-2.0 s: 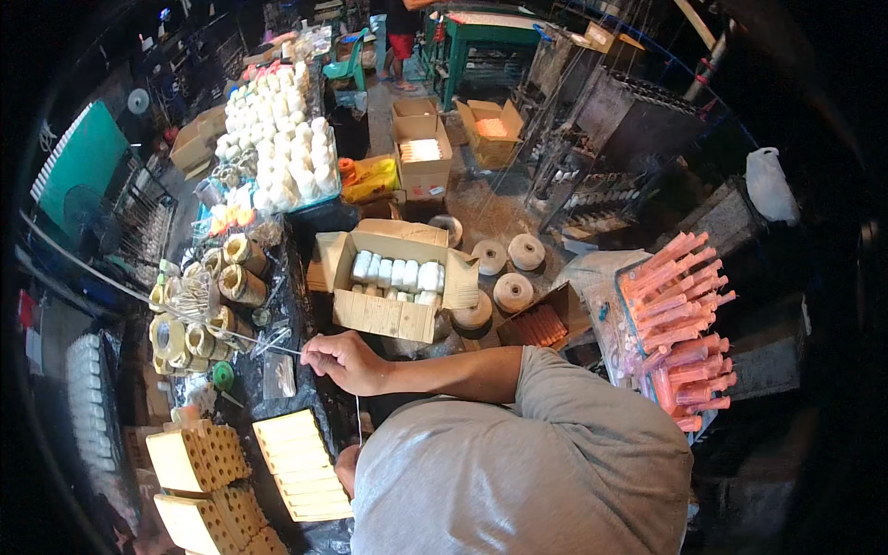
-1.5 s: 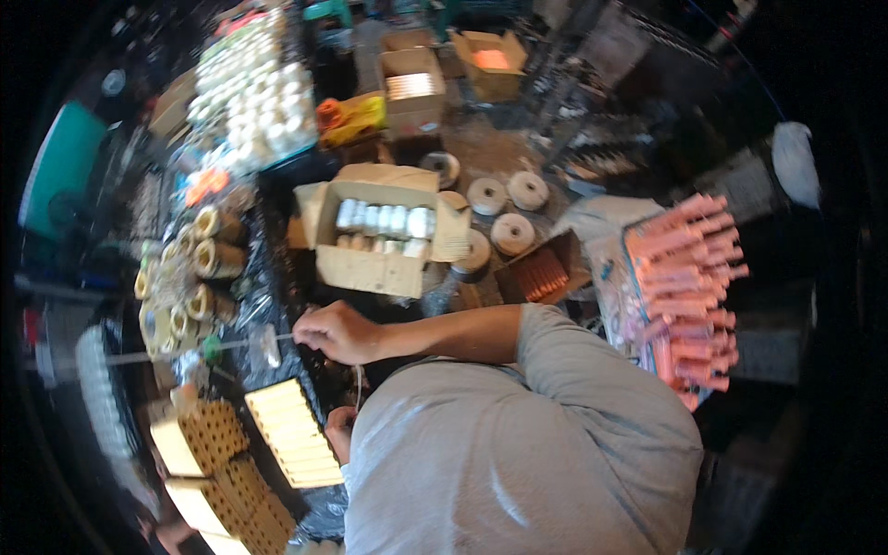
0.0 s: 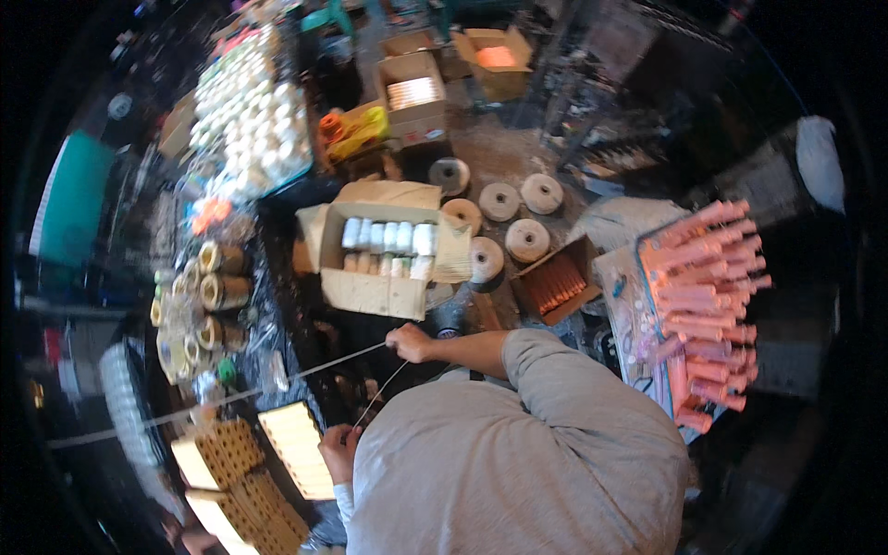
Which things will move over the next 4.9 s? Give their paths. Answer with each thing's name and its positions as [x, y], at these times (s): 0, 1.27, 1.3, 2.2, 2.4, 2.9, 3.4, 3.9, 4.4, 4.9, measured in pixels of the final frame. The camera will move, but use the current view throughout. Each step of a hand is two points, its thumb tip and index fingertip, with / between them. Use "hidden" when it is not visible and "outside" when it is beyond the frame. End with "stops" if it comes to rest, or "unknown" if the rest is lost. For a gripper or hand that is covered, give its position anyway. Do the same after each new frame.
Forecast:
long white wick string: [277, 382] [293, 375] [291, 378] [287, 422] [293, 407] [295, 416] [304, 411] [306, 396] [301, 390] [315, 387]
left hand: [357, 429]/[350, 431] [375, 490]/[376, 491] [376, 490]/[376, 491] [425, 479]/[424, 481] [437, 456]/[440, 458] [436, 459]/[438, 463] [431, 444]/[434, 445] [417, 444]/[420, 446] [411, 434]/[414, 434] [424, 457]/[426, 459]
right hand: [399, 348]/[393, 348] [304, 370]/[309, 376] [300, 373]/[305, 379] [279, 437]/[288, 439] [287, 424]/[296, 426] [299, 434]/[309, 435] [316, 436]/[327, 436] [321, 418]/[331, 419] [313, 408]/[322, 410] [332, 432]/[336, 433]

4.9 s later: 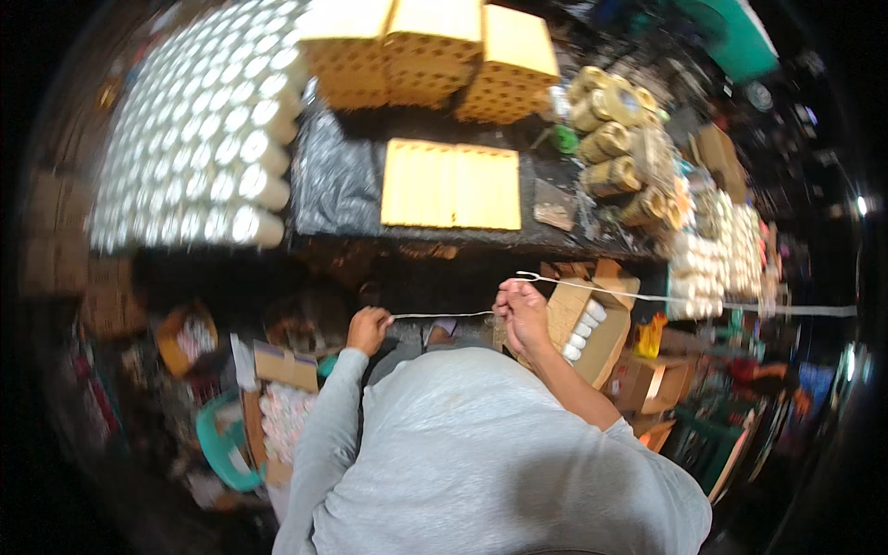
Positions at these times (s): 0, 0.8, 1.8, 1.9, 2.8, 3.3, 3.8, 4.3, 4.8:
long white wick string: [548, 279] [609, 300] [613, 261] [616, 263] [684, 295] [698, 387] [665, 303] [707, 318] [697, 308]
small metal knife: [589, 214] [589, 214] [589, 214] [589, 214] [581, 205] [563, 287] [602, 338] [653, 393] [638, 445]
left hand: [391, 320]/[388, 319] [595, 376]/[655, 316] [557, 307]/[564, 305] [554, 308]/[561, 307] [580, 329]/[583, 324] [592, 499]/[640, 484] [581, 314]/[584, 310] [628, 368]/[617, 365] [643, 319]/[652, 324]
right hand: [509, 284]/[504, 287] [452, 297]/[450, 295] [579, 328]/[583, 303] [579, 318]/[579, 297] [580, 218]/[584, 215] [547, 301]/[547, 294] [579, 343]/[549, 347] [610, 398]/[560, 403] [582, 440]/[557, 438]

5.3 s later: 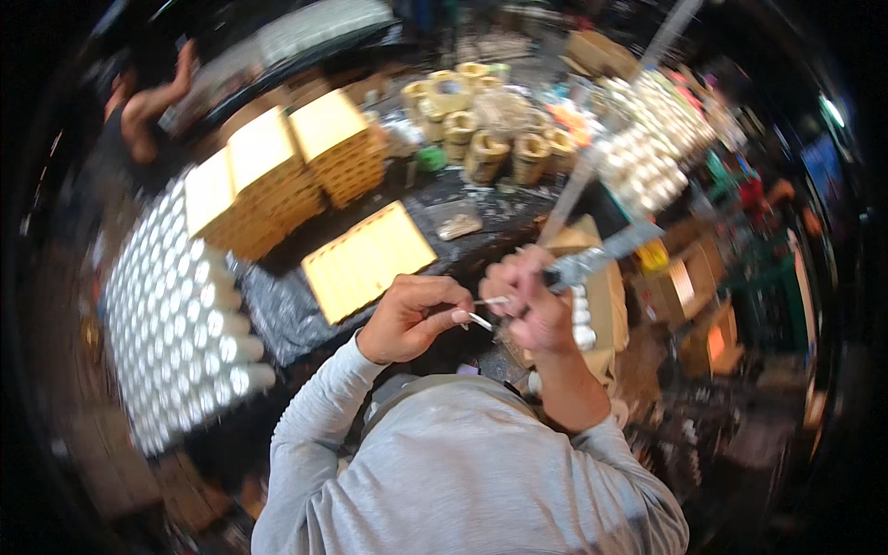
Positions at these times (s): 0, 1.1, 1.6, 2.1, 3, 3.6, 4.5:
long white wick string: [572, 194] [568, 219] [600, 234] [522, 295] [515, 268] [488, 245] [538, 245]
small metal knife: [583, 264] [498, 293] [506, 313] [482, 356] [526, 399] [492, 353] [454, 316]
cut piece of white wick: [480, 321] [229, 314] [201, 317] stops
left hand: [472, 315]/[470, 310] [130, 255]/[131, 254] [298, 221]/[298, 179] [619, 283]/[636, 189] [485, 328]/[491, 324] [444, 329]/[448, 329] [442, 340]/[448, 310]
right hand: [537, 273]/[518, 279] [478, 278]/[478, 288] [483, 304]/[488, 306] [471, 349]/[471, 352] [515, 393]/[515, 397] [480, 358]/[485, 354] [451, 317]/[473, 331]

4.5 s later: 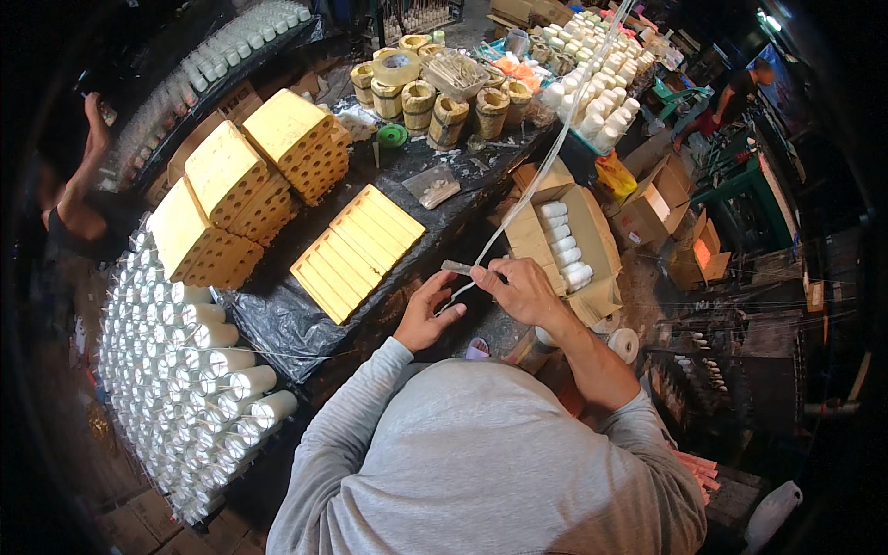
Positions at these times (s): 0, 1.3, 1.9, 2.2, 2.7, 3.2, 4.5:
long white wick string: [534, 185] [587, 162] [590, 104] [574, 122] [598, 191] hidden [485, 215]
small metal knife: [476, 272] [597, 192] [552, 211] [519, 221] [479, 290] hidden [519, 282]
cut piece of white wick: hidden hidden [222, 434] [208, 416] hidden hidden hidden
left hand: [463, 303]/[459, 272] [510, 292]/[507, 286] [80, 441]/[63, 421] [78, 357]/[65, 362] [315, 212]/[296, 155] [637, 210]/[622, 164] [464, 293]/[467, 302]
right hand: [472, 274]/[492, 285] [565, 204]/[530, 191] [520, 195]/[517, 210] [491, 214]/[493, 223] [461, 290]/[464, 295] [475, 325]/[477, 324] [513, 285]/[509, 282]

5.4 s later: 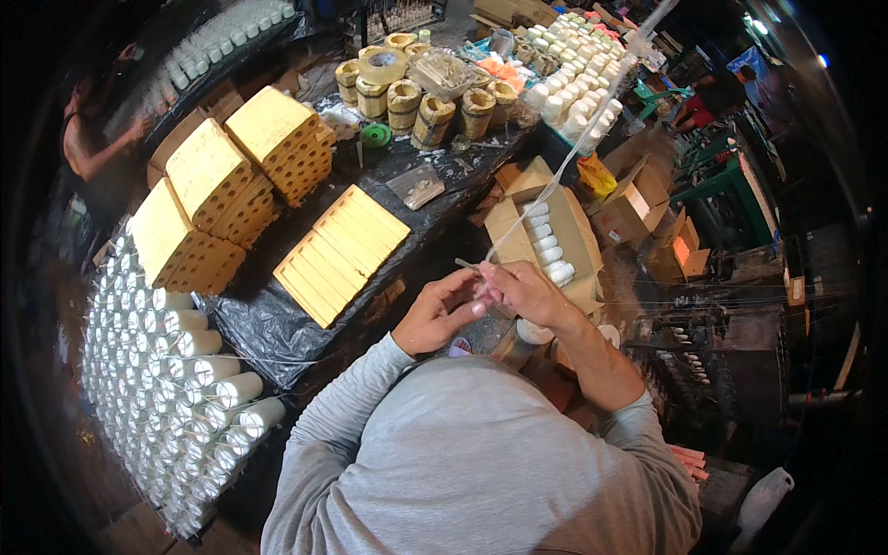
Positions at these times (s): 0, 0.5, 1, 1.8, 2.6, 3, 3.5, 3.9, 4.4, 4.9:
long white wick string: [548, 187] [625, 194] [576, 201] [522, 189] [557, 178] [588, 157] [505, 225] [595, 249] [495, 207] [504, 200]
small metal knife: [475, 268] [556, 321] [607, 273] [528, 235] [496, 280] [452, 318] [457, 330] [480, 335] [511, 341] [488, 290]
left hand: [478, 308]/[490, 285] [544, 304]/[556, 298] [519, 302]/[511, 297] unknown
right hand: [487, 264]/[497, 300] [576, 306]/[545, 347] [584, 276]/[560, 222] [505, 228]/[498, 241] [469, 289]/[472, 279] [432, 317]/[432, 324] [449, 337]/[450, 342] [484, 350]/[497, 341] [500, 341]/[507, 344] [477, 305]/[495, 296]

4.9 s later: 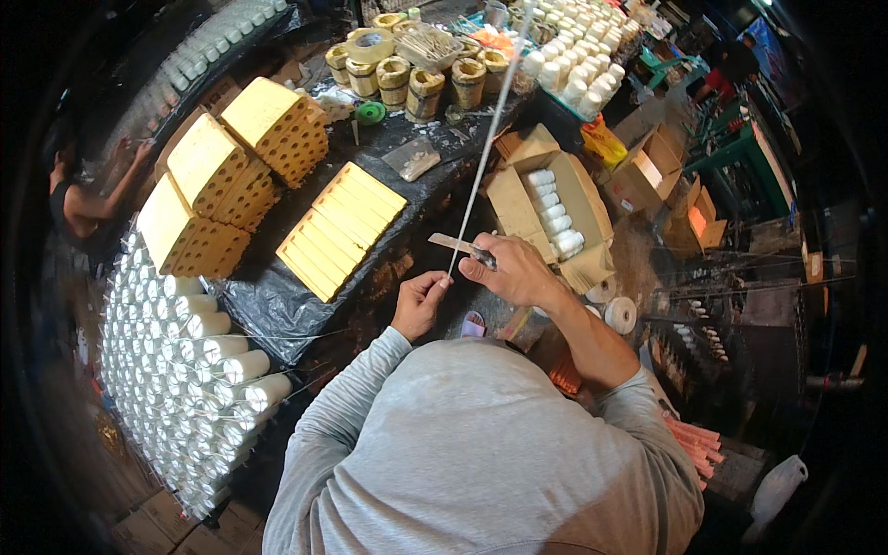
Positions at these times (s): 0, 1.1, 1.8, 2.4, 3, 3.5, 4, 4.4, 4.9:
long white wick string: [486, 160] [549, 145] [507, 127] [510, 139] [510, 139] [484, 132] [497, 145] [578, 73] [459, 213]
small metal knife: [475, 253] [536, 274] [559, 153] [515, 219] hidden hidden hidden hidden [465, 303]
cut piece of white wick: hidden hidden hidden [308, 362] [120, 263] [149, 285] hidden hidden hidden
left hand: [445, 281]/[450, 283] [514, 261]/[517, 259] [485, 264]/[484, 256] [301, 352]/[234, 284] unknown
right hand: [461, 267]/[485, 259] [549, 255]/[527, 300] [535, 153]/[483, 136] [489, 217]/[491, 225] [510, 301]/[508, 303] [511, 318]/[509, 321] [500, 316]/[497, 316] [465, 307]/[466, 311] [456, 310]/[458, 316]

